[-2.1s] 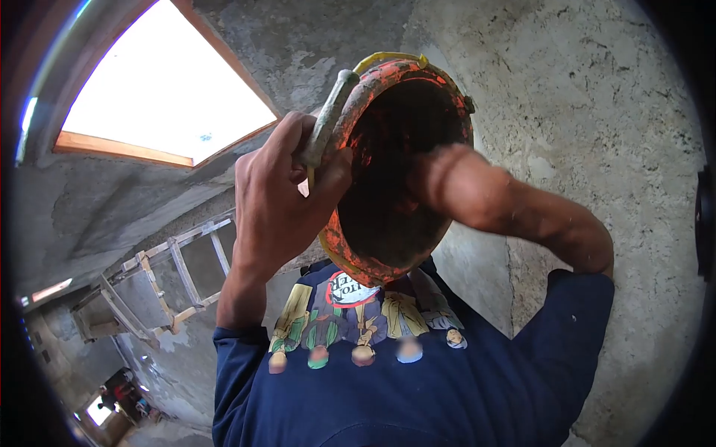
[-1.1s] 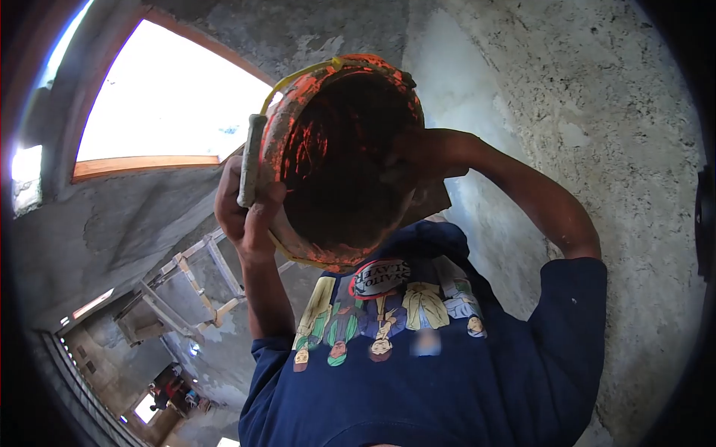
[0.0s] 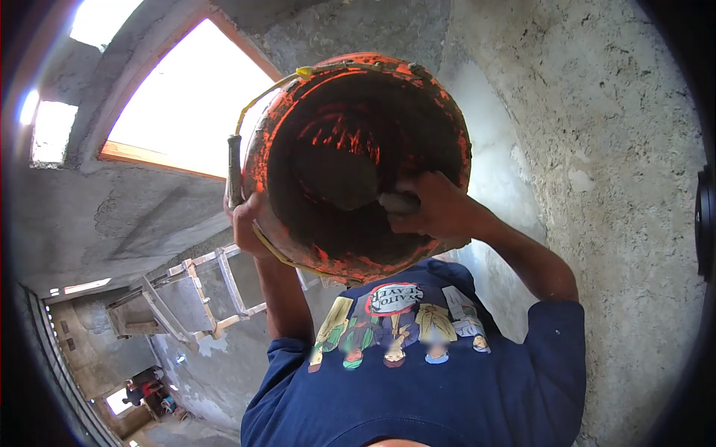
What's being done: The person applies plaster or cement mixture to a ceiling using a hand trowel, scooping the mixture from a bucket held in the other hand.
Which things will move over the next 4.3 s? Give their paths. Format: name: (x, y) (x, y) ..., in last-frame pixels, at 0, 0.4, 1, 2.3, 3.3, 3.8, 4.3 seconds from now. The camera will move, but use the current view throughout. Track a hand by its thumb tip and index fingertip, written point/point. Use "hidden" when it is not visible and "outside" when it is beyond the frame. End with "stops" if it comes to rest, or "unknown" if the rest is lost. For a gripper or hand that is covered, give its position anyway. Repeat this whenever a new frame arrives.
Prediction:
orange mortar-stained bucket: (356, 168) (332, 150) (302, 146) (302, 145) (319, 132) stops
wooden-handled pointed trowel: (367, 193) (413, 152) (420, 4) outside outside outside outside
left hand: (249, 200)/(257, 161) (251, 169)/(251, 154) (234, 170)/(233, 159) (243, 176)/(230, 167) (259, 153)/(256, 151) stops
right hand: (395, 223)/(401, 203) (449, 196)/(446, 179) (431, 20)/(421, 21) outside outside outside outside

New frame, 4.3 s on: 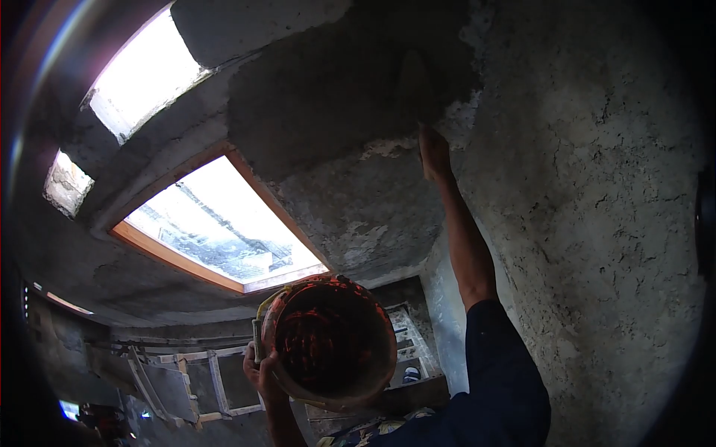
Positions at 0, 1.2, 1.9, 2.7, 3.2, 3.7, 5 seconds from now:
orange mortar-stained bucket: (328, 341) (334, 339) (330, 352) (316, 372) (319, 379) (321, 381) (316, 351)
wooden-handled pointed trowel: (421, 110) (420, 111) (426, 216) (398, 376) (354, 361) (356, 376) (314, 379)
left hand: (271, 354)/(267, 347) (282, 349)/(277, 342) (279, 361)/(275, 356) (274, 360)/(271, 360) (281, 380)/(272, 381) (284, 386)/(273, 389) (251, 393)/(242, 373)
right hand: (422, 126)/(421, 143) (421, 122)/(421, 140) (427, 232)/(432, 236) (432, 373)/(424, 347) (372, 366)/(370, 359) (364, 379)/(365, 371) (324, 391)/(326, 399)

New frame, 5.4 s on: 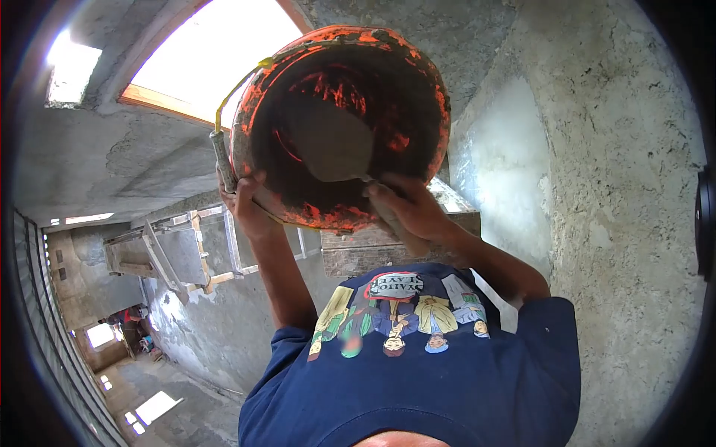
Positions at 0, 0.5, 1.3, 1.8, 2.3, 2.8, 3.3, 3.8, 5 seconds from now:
orange mortar-stained bucket: (340, 129) (352, 143) (365, 119) (354, 109) (367, 122) (359, 128) (353, 136) (360, 137) (373, 136)
wooden-handled pointed trowel: (358, 173) (388, 185) (364, 186) (405, 153) (483, 42) outside outside outside outside
left hand: (257, 177)/(246, 152) (275, 182)/(256, 176) (283, 164)/(266, 153) (279, 138)/(267, 130) (296, 135)/(289, 124) (287, 147)/(283, 138) (287, 158)/(276, 147) (287, 154)/(286, 142) (303, 147)/(294, 136)
right hand: (373, 191)/(373, 202) (411, 189)/(412, 189) (375, 204)/(379, 215) (416, 179)/(412, 188) (479, 73)/(464, 66) outside outside outside outside

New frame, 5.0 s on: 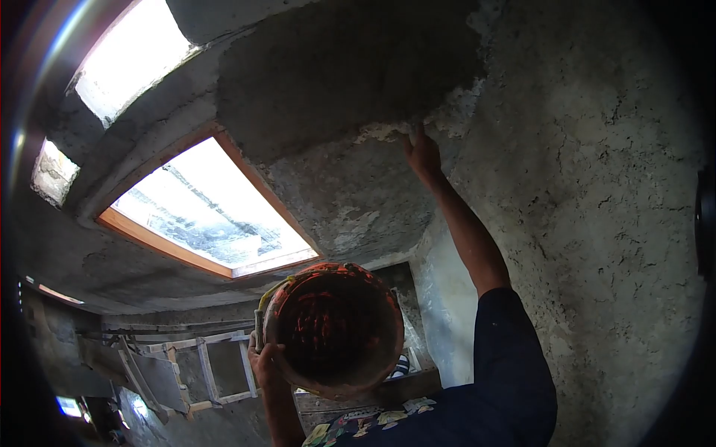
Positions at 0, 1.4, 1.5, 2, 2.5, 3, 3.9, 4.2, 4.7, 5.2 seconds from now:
orange mortar-stained bucket: (333, 330) (335, 332) (335, 333) (335, 334) (340, 333) (339, 344) (361, 401) (362, 403) (366, 411) (369, 416)
wooden-handled pointed trowel: (412, 112) (432, 107) (432, 115) (414, 103) (411, 100) (427, 197) (434, 385) (429, 387) (430, 393) (431, 397)
left hand: (273, 345)/(264, 329) (275, 347)/(268, 331) (275, 348)/(267, 333) (275, 349)/(267, 333) (280, 345)/(274, 329) (277, 358)/(273, 343) (298, 411)/(292, 392) (303, 416)/(295, 397) (324, 426)/(315, 401) (315, 427)/(305, 400)
right hand: (404, 141)/(417, 123) (423, 134)/(438, 116) (424, 140)/(438, 123) (405, 127)/(417, 109) (406, 125)/(417, 109) (427, 222)/(440, 210) (465, 403)/(477, 384) (456, 400)/(466, 381) (453, 404)/(455, 391) (449, 404)/(457, 392)

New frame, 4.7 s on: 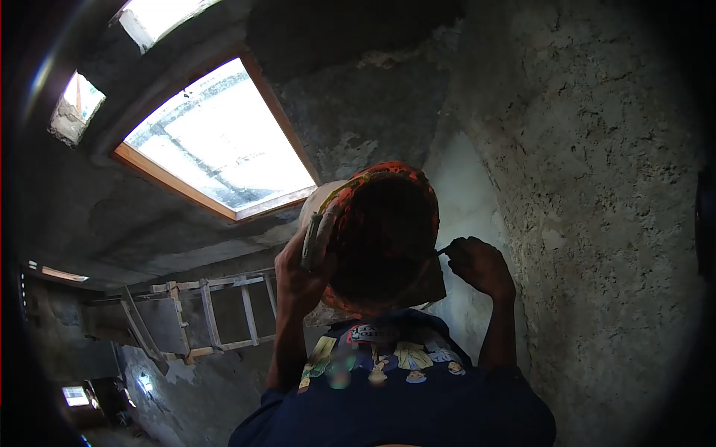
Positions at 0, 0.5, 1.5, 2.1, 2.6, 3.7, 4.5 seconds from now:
wooden-handled pointed trowel: (432, 253) (433, 255) (385, 245) (384, 249) (380, 250) (386, 269) (409, 262)
left hand: (329, 258)/(322, 223) (319, 264)/(313, 224) (298, 258)/(289, 222) (300, 260)/(291, 224) (302, 259)/(297, 225) (302, 258)/(297, 222) (311, 261)/(307, 226)
right hand: (455, 265)/(455, 250) (452, 262)/(458, 251) (391, 254)/(383, 241) (391, 255)/(384, 244) (391, 256)/(383, 247) (396, 277)/(389, 266) (404, 264)/(394, 253)

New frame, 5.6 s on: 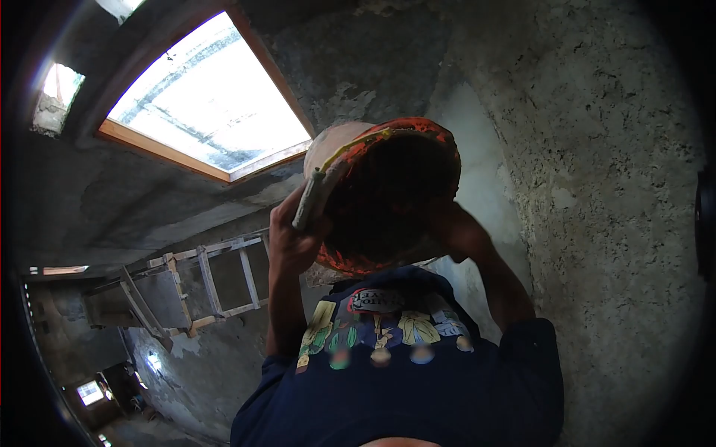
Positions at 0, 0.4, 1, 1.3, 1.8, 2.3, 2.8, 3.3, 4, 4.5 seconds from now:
orange mortar-stained bucket: (383, 192) (386, 196) (390, 195) (387, 194) (387, 195) (387, 193) (397, 184) (409, 129) (422, 115) (403, 126)
wooden-handled pointed trowel: (416, 212) (426, 217) (403, 230) (419, 220) (411, 222) (432, 225) (426, 211) (428, 146) (399, 143) (371, 151)
left hand: (324, 221)/(319, 180) (325, 224)/(324, 177) (333, 228)/(329, 184) (319, 224)/(321, 180) (321, 224)/(321, 181) (322, 222)/(319, 176) (331, 217)/(314, 180) (300, 165)/(266, 127) (313, 118)/(335, 43) (322, 108)/(330, 68)
right hand: (437, 229)/(425, 205) (426, 225)/(419, 207) (408, 226)/(408, 220) (423, 216)/(417, 206) (410, 234)/(402, 210) (432, 227)/(427, 213) (443, 227)/(444, 215) (437, 168)/(446, 144) (409, 158)/(409, 160) (380, 171)/(380, 173)

